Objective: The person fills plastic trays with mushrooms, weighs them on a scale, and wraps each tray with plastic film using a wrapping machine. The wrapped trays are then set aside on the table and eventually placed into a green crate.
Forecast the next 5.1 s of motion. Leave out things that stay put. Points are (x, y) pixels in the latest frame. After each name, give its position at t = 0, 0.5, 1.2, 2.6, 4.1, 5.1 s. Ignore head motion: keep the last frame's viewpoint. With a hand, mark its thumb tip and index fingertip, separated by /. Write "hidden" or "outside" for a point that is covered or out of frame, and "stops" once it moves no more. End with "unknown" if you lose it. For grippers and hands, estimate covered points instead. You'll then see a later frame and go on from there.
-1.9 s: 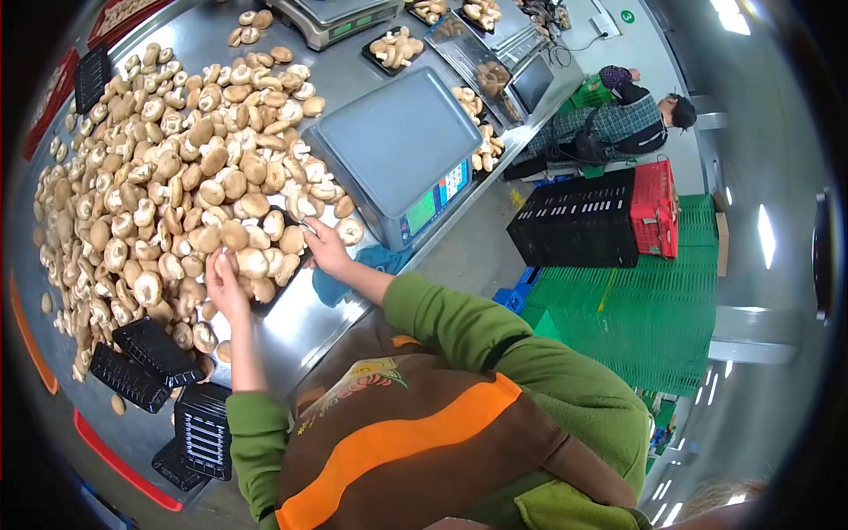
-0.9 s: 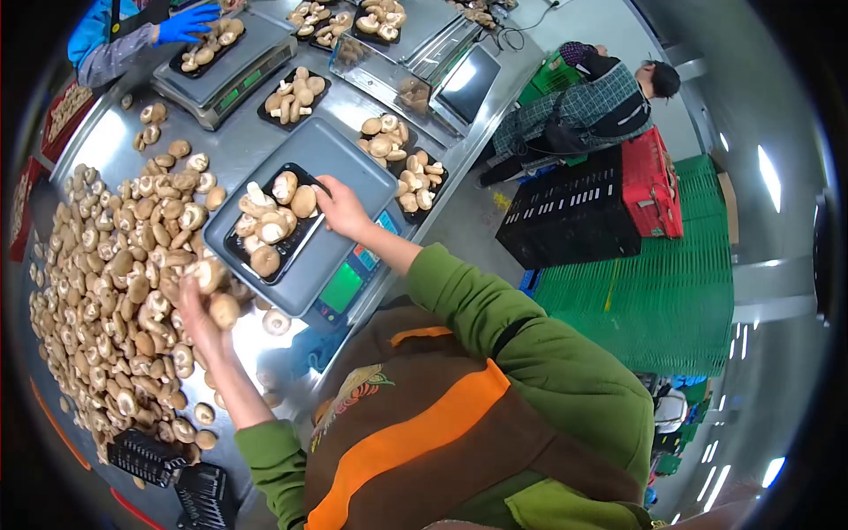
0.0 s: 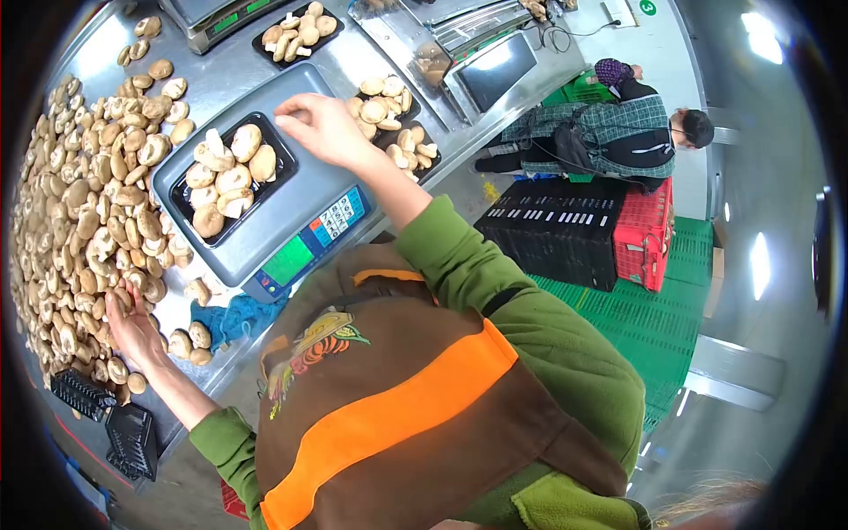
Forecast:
black plastic tray: (233, 179) (233, 179) (236, 164) (346, 64) hidden hidden
black plastic tray: (85, 390) (85, 390) (85, 390) (85, 390) (85, 390) (186, 269)
blue cloth: (236, 319) (236, 319) (236, 319) hidden (206, 324) (221, 334)
pale mushroom: hidden (212, 141) (235, 154) (353, 57) hidden hidden
left hand: (110, 296)/(115, 285) (147, 259)/(116, 258) (238, 219)/(171, 182) (323, 51)/(310, 47) (143, 389)/(137, 375) (204, 385)/(191, 368)
right hand: (280, 125)/(281, 116) (207, 153)/(210, 120) (261, 97)/(266, 92) (363, 42)/(366, 50) (227, 336)/(226, 321) (205, 267)/(216, 272)

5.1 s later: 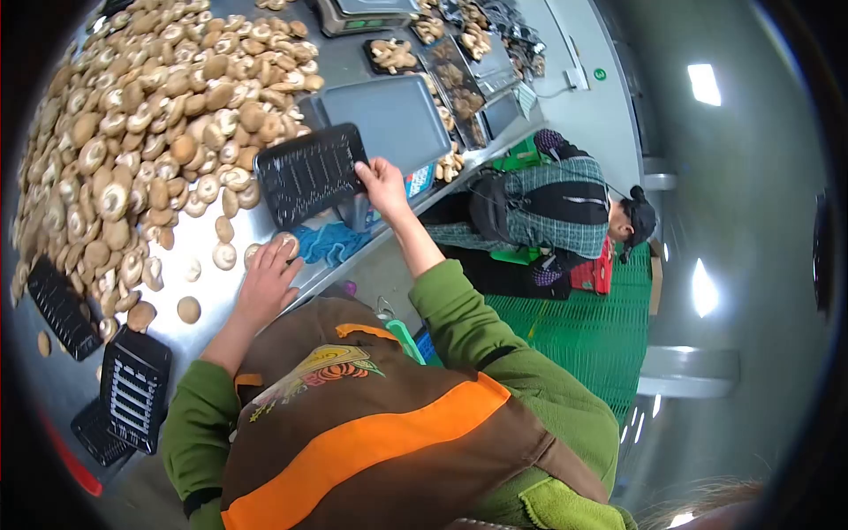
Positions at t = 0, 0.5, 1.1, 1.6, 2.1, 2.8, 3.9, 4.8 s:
black plastic tray: (311, 175) (262, 208) (99, 184) (291, 250) (248, 238) (216, 219) (359, 130) (372, 127)
black plastic tray: hidden hidden (90, 144) (116, 127) stops
left hand: (294, 290)/(296, 261) (277, 271)/(280, 244) (255, 256)/(260, 234) (190, 227)/(178, 197) (168, 297)/(187, 307) (183, 211)/(177, 215) (355, 119)/(345, 96) (334, 124)/(305, 117)
right hand: (356, 166)/(359, 175) (318, 190)/(321, 200) (154, 133)/(150, 130) (319, 214)/(326, 214) (284, 202)/(286, 207) (245, 176)/(244, 171) (409, 116)/(398, 118) (445, 107)/(440, 105)

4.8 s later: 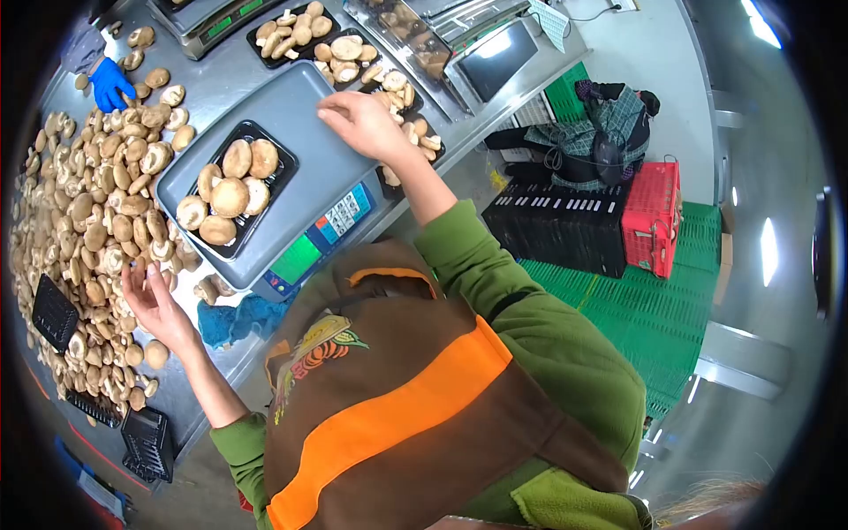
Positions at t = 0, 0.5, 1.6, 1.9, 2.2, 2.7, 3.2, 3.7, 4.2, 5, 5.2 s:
black plastic tray: (238, 188) (238, 188) (238, 188) (238, 188) (238, 188) (238, 188) (238, 188) (238, 188) (238, 188) (245, 181) (267, 173)
small brown mushroom: hidden hidden hidden hidden hidden hidden (206, 294) (163, 287) (162, 260) hidden hidden
left hand: (148, 269)/(131, 264) (218, 268)/(200, 249) (231, 258)/(190, 241) (230, 257)/(190, 238) (230, 258)/(189, 238) (211, 279)/(177, 265) (214, 297)/(196, 290) (174, 295)/(158, 290) (166, 268)/(154, 258) (221, 238)/(183, 219) (243, 225)/(209, 198)
right hand: (325, 116)/(324, 109) (306, 145)/(303, 137) (282, 133)/(284, 105) (282, 140)/(285, 113) (282, 142)/(281, 121) (245, 123)/(241, 105) (276, 172)/(272, 151) (279, 205)/(270, 194) (336, 175)/(329, 168) (289, 154)/(286, 143) (320, 152)/(321, 141)

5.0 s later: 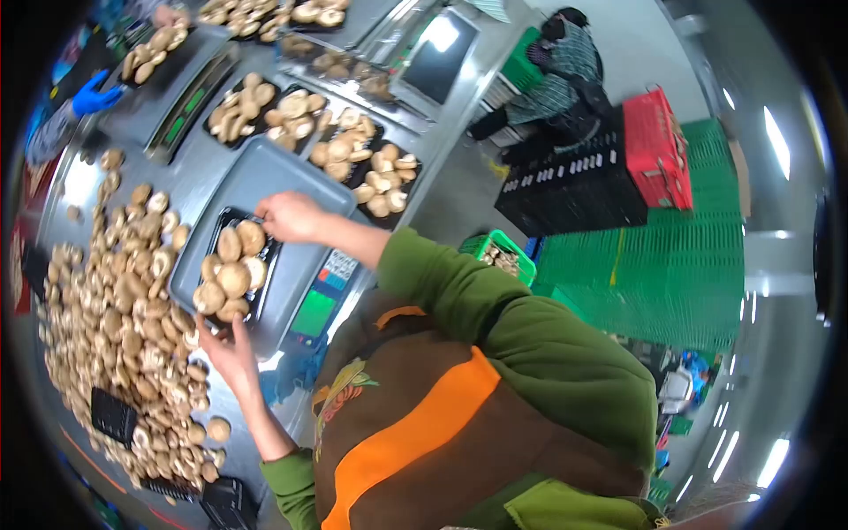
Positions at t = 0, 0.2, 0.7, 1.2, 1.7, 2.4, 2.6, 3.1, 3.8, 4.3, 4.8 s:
black plastic tray: (236, 269) (251, 256) (335, 156) (353, 163) (342, 152) stops
black plastic tray: (114, 416) (114, 416) (114, 416) (114, 416) (114, 416) (114, 416) (114, 416) (111, 399) (226, 412) (184, 397) (195, 416)
left hand: (231, 325)/(196, 320) (245, 309)/(209, 296) (283, 165)/(280, 135) (311, 140)/(315, 126) (225, 195)/(207, 172) (220, 459)/(210, 448) (232, 473)/(222, 462) (230, 474)/(219, 465) (184, 445)/(196, 425) (159, 431)/(160, 424) (195, 450)/(171, 453)
right hand: (263, 232)/(258, 223) (287, 220)/(285, 210) (385, 169)/(390, 162) (390, 189)/(396, 187) (386, 216)/(388, 212) (281, 397)/(278, 385) (154, 436)/(153, 417) (117, 390)/(123, 381) (220, 394)/(230, 393) (173, 379)/(173, 370) (203, 397)/(196, 386)

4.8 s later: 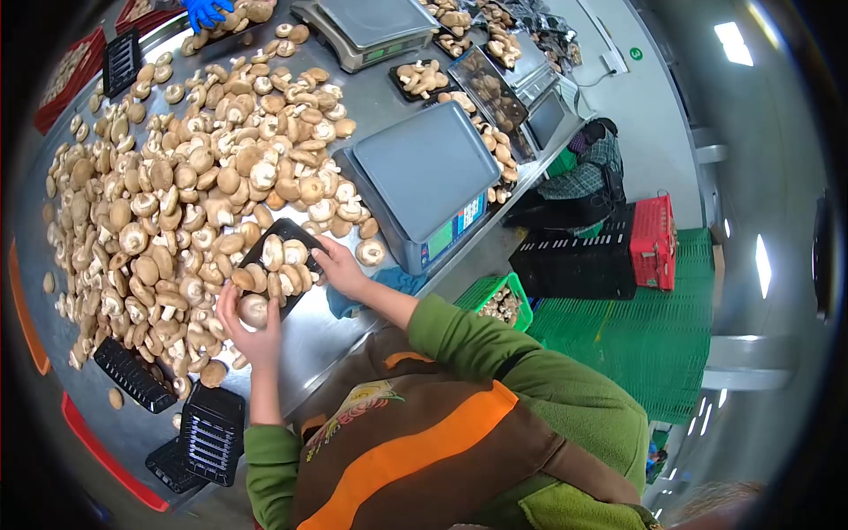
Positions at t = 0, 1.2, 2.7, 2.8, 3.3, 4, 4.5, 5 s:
black plastic tray: (276, 272) (393, 172) (393, 172) (393, 172) (393, 172) (393, 172) (393, 172) (407, 148)
left hand: (268, 300)/(233, 287) (326, 195)/(313, 193) (243, 319)/(231, 326) (227, 332)/(218, 338) (249, 355)/(232, 364) (327, 237)/(317, 222) (415, 176)/(402, 156) (410, 163)/(378, 144)
right hand: (312, 252)/(304, 240) (480, 156)/(476, 151) (473, 157)/(466, 154) (476, 155)/(469, 151) (471, 160)/(465, 156) (468, 168)/(463, 165) (465, 166)/(459, 164) (427, 151)/(432, 126)

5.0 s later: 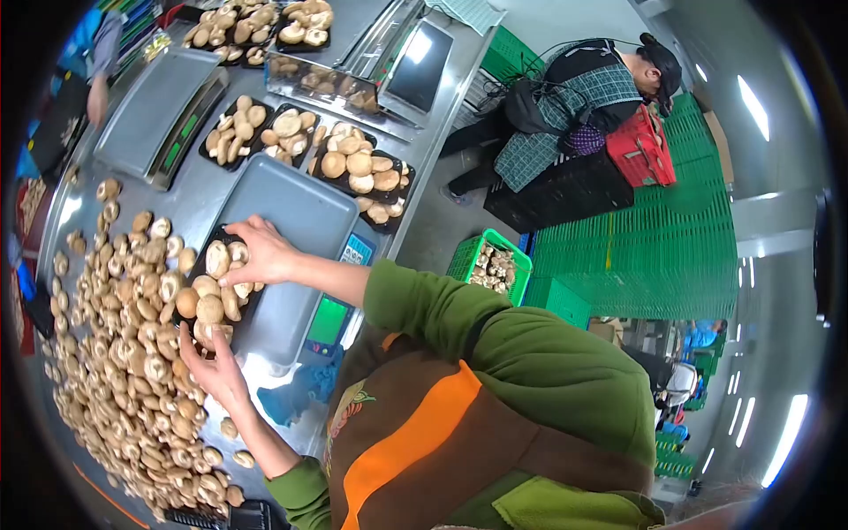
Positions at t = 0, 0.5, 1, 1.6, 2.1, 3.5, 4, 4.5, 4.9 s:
black plastic tray: (217, 285) (238, 118) (240, 128) stops
black plastic tray: (196, 518) (196, 518) (196, 518) (196, 518) (196, 518) (241, 400) (206, 409) (219, 416) (219, 330)
tan mushroom: (209, 309) (227, 121) (229, 131) hidden hidden hidden hidden hidden hidden
left hand: (212, 329)/(181, 323) (208, 136)/(194, 130) (201, 155)/(191, 156) (274, 373)/(258, 363) (259, 451)/(244, 441) (197, 452)/(203, 433) (184, 430)/(166, 426) (212, 458)/(187, 455) (213, 398)/(195, 393)
right hand: (228, 286)/(232, 229) (253, 78)/(271, 76) (270, 84)/(278, 91) (294, 349)/(287, 332) (193, 509)/(185, 501) (241, 391)/(239, 384) (201, 380)/(198, 375) (225, 391)/(219, 385) (259, 308)/(254, 275)

